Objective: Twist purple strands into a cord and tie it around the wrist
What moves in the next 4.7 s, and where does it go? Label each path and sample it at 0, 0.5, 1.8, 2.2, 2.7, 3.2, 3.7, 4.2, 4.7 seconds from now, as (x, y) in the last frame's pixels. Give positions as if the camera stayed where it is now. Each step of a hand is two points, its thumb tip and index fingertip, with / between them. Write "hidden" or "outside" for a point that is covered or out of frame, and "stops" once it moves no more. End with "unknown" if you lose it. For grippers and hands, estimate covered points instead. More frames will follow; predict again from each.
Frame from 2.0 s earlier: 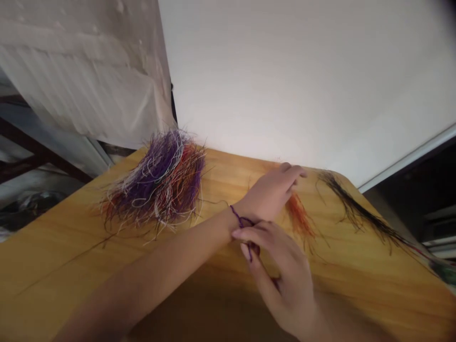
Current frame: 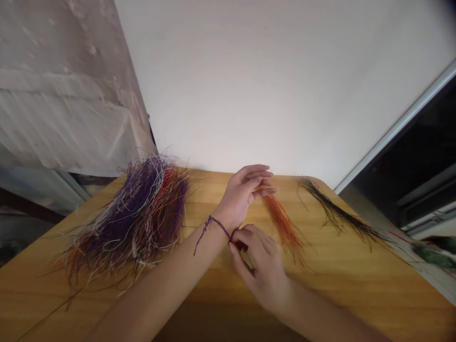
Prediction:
twisted purple cord: (217, 222) (215, 233) (214, 244) (210, 247) (211, 246) (214, 251) (219, 236) (208, 240) (218, 248)
left hand: (263, 177)/(268, 169) (260, 177)/(271, 180) (248, 186)/(267, 188) (244, 185)/(259, 184) (256, 183)/(259, 188) (256, 192)/(256, 195) (275, 214)/(276, 220) (257, 191)/(274, 191) (262, 196)/(270, 197)
right hand: (234, 243)/(229, 248) (234, 246)/(226, 251) (215, 266)/(224, 296) (214, 284)/(233, 313) (213, 271)/(215, 292) (215, 281)/(239, 307) (206, 285)/(185, 264) (227, 253)/(224, 240) (226, 250)/(218, 247)

